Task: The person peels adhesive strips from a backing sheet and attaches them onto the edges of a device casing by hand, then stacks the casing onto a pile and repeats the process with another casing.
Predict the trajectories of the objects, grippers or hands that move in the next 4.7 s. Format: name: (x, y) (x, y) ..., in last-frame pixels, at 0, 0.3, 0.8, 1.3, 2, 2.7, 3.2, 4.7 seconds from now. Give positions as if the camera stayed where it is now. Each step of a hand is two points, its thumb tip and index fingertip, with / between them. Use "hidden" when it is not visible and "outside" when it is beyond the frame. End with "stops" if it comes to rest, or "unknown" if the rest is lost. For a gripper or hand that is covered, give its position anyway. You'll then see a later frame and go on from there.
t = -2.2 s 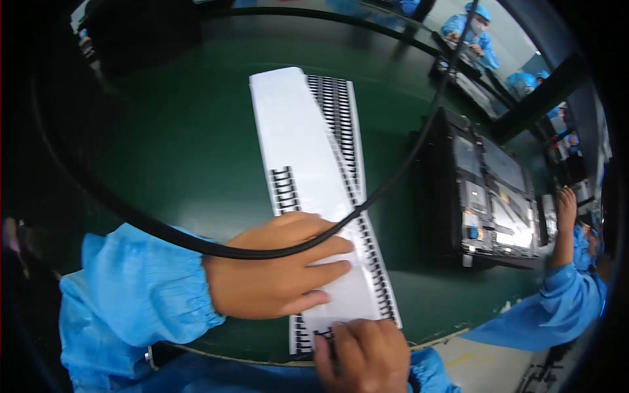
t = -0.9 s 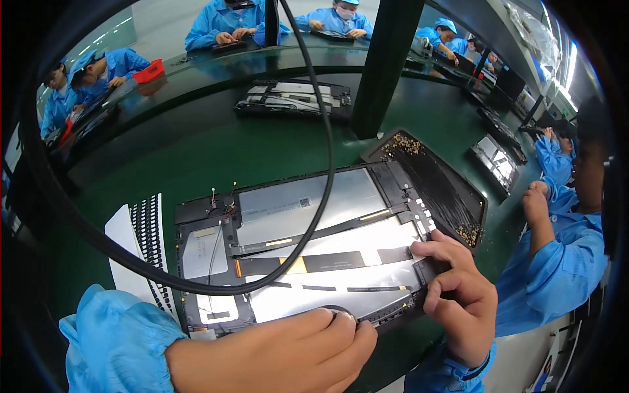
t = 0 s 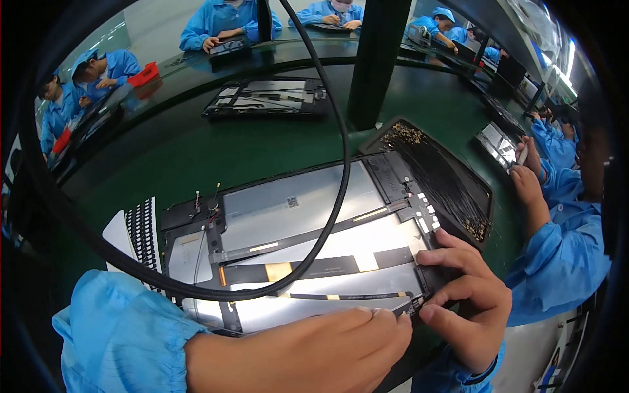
black tablet casing with silver panels: (300, 248) (304, 247) (307, 248) (308, 246) (324, 241) (316, 237) (332, 256) (86, 282)
white backing sheet of black adhesive strips: (118, 241) (118, 241) (118, 241) (118, 241) (118, 241) (118, 241) (118, 241) (215, 291)
left hand: (380, 379)/(401, 342) (372, 380)/(390, 346) (372, 376)/(388, 348) (393, 370)/(411, 332) (261, 208)/(254, 167) (246, 198)/(243, 186) (275, 196)/(262, 186) (180, 344)/(163, 307)
right hand: (425, 320)/(432, 309) (426, 329)/(436, 308) (421, 331)/(430, 311) (424, 323)/(433, 310) (402, 345)/(418, 318) (317, 357)/(336, 322) (332, 336)/(403, 294) (193, 386)/(174, 354)

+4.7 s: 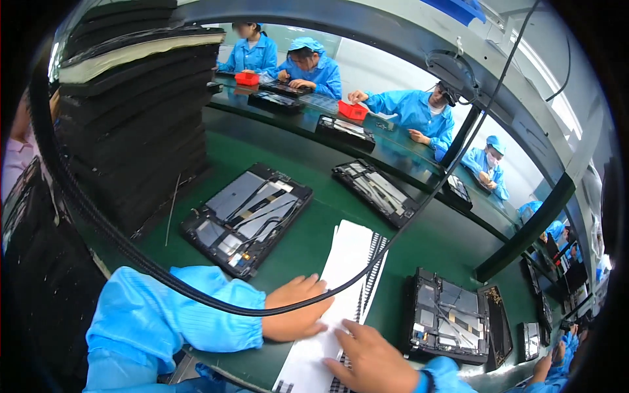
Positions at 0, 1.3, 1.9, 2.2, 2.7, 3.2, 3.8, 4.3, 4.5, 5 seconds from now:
black tablet casing with silver panels: (376, 192) (360, 185) (447, 247) (459, 314) (453, 314) (453, 314) (453, 314) (449, 312) (450, 310) (446, 313)
black foam pad: (366, 201) (355, 194) (437, 289) (441, 359) (412, 308) stops
white backing sheet of black adhesive strips: (329, 309) (322, 313) (322, 313) (322, 313) (321, 309) (346, 306) (345, 287) stops
small black adhesive strip: hidden hidden hidden hidden hidden (337, 384) (456, 367) (453, 353) stops
left hand: (321, 328)/(329, 297) (339, 176)/(321, 160) (415, 253)/(392, 230) (429, 348)/(412, 313) (300, 373)/(326, 360) (334, 375)/(359, 355) (361, 387)/(386, 373) (405, 372)/(416, 360) (435, 360)/(441, 349) (427, 376)/(433, 363)
right hand: (331, 362)/(342, 332) (395, 212)/(397, 215) (502, 281)/(497, 280) (504, 333)/(498, 333) (438, 389)/(440, 383) (338, 386)/(345, 386) (459, 376)/(462, 374) (457, 359)/(458, 356) stops

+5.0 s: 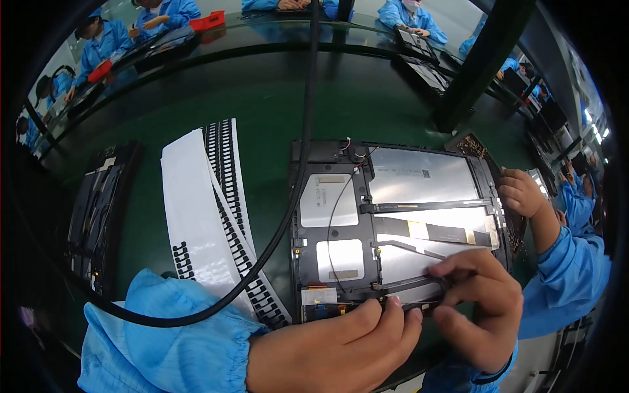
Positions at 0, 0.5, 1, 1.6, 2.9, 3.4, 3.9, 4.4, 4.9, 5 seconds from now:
black tablet casing with silver panels: (395, 228) (400, 227) (395, 222) (415, 225) (415, 225) (420, 223) (413, 224) (413, 222) (418, 224) (420, 226)
white backing sheet of black adhesive strips: (201, 246) (201, 246) (201, 246) (218, 269) (204, 207) stops
small black adhesive strip: hidden hidden hidden (257, 389) hidden (489, 291) (481, 292) (478, 291) stops
left hand: (387, 364)/(397, 333) (401, 356)/(404, 332) (380, 356)/(394, 328) (238, 359)/(251, 338) (431, 368)/(453, 328) (450, 345)/(453, 323) (448, 346)/(452, 320) (452, 343)/(455, 316) (454, 337)/(455, 315) (459, 335)/(457, 317)
right hand: (444, 320)/(453, 309) (431, 333)/(442, 313) (431, 322)/(437, 313) (279, 392)/(276, 390) (514, 286)/(511, 287) (493, 299)/(491, 294) (488, 302)/(490, 294) (475, 307)/(487, 290) stops

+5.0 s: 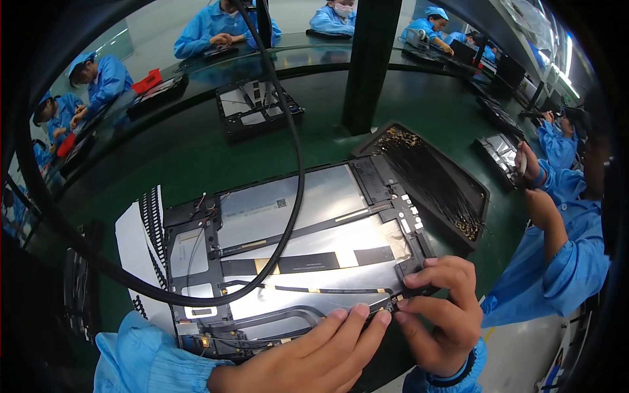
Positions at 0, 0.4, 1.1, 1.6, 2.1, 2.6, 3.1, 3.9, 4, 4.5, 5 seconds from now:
black tablet casing with silver panels: (297, 253) (291, 248) (308, 227) (321, 234) (311, 230) (177, 277) (126, 247) (191, 231) (191, 229) (173, 271) (168, 278)
black foam pad: (207, 280) (207, 280) (207, 280) (325, 325) (326, 326) (186, 370) (140, 325) (180, 314) (184, 304) (210, 307) (224, 304)
small black adhesive strip: (395, 308) (394, 294) hidden hidden hidden hidden hidden hidden hidden hidden hidden
left hand: (365, 364)/(366, 342) (366, 349)/(369, 315) (220, 199)/(216, 171) (243, 208)/(235, 202) (209, 217)/(201, 206) (83, 273)/(94, 270) (129, 332)/(134, 298) (144, 232)/(142, 228) (147, 225)/(147, 236) (100, 248)/(110, 248) (84, 271)/(94, 259)
right hand: (399, 320)/(407, 305) (399, 305)/(406, 294) (369, 343)/(382, 327) (318, 351)/(353, 313) (305, 333)/(331, 302) outside/(112, 359) (135, 366)/(131, 325) (175, 368)/(167, 334) (180, 368)/(172, 333) (191, 377)/(171, 329) (192, 377)/(178, 329)

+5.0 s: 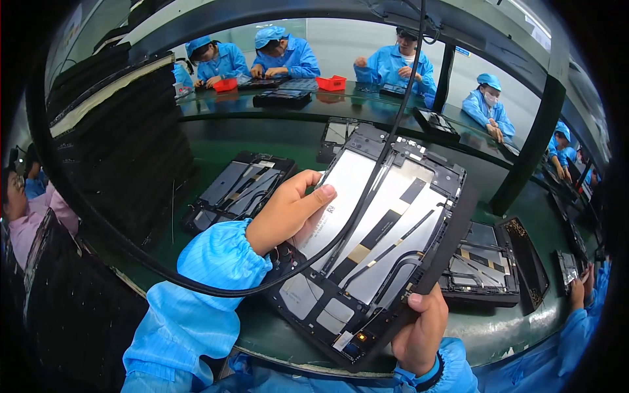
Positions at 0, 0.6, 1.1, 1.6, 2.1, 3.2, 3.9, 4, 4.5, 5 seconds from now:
black tablet casing with silver panels: (366, 239) (320, 226) (232, 186) (236, 190) (247, 193) (240, 185) stops
black tablet casing with silver panels: (339, 136) (339, 136) (339, 136) (339, 136) (339, 136) (290, 134) (311, 77) (314, 74) (410, 176) (469, 249)
black foam pad: (432, 265) (405, 239) (285, 175) (272, 179) (283, 183) (274, 195) stops
left hand: (331, 189)/(335, 188) (283, 178)/(289, 180) (211, 161)/(218, 165) (215, 164)/(222, 165) (226, 171)/(228, 163) (276, 145)/(261, 147) (278, 77)/(270, 64) (274, 73)/(268, 61) (337, 137)/(351, 124) (439, 221)/(421, 188)
right hand: (410, 298)/(409, 265) (382, 278)/(374, 249) (279, 172)/(273, 163) (241, 196)/(287, 188) (260, 186)/(293, 183) (310, 158)/(311, 157) (320, 112)/(334, 108) (326, 112)/(339, 109) (498, 158)/(490, 147) (523, 269)/(523, 262)

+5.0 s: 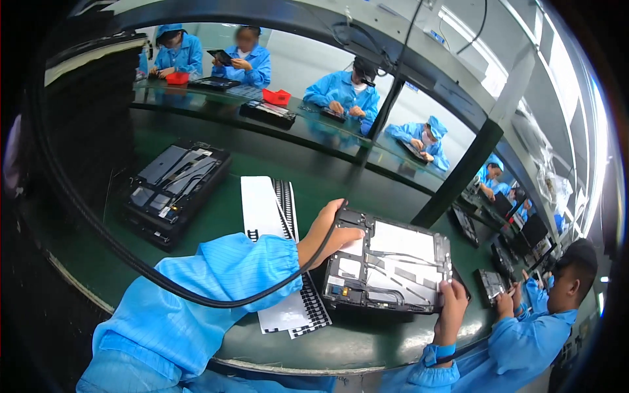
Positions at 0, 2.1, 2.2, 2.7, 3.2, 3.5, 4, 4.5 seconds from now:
small black adhesive strip: hidden (417, 297) (402, 298) (399, 304) (396, 304) (400, 305) (393, 303) hidden
left hand: (360, 235)/(345, 204) (355, 320)/(372, 311) (358, 315)/(369, 309) (373, 307)/(382, 300) (385, 317)/(392, 299) (391, 307)/(395, 289) (378, 309)/(383, 298) (373, 336)/(383, 316)
right hand: (443, 283)/(444, 277) (423, 297)/(421, 299) (417, 299)/(416, 301) (402, 307)/(403, 304) (401, 308)/(405, 302) (401, 312)/(408, 302) (396, 310)/(403, 300) (397, 309)/(401, 299)

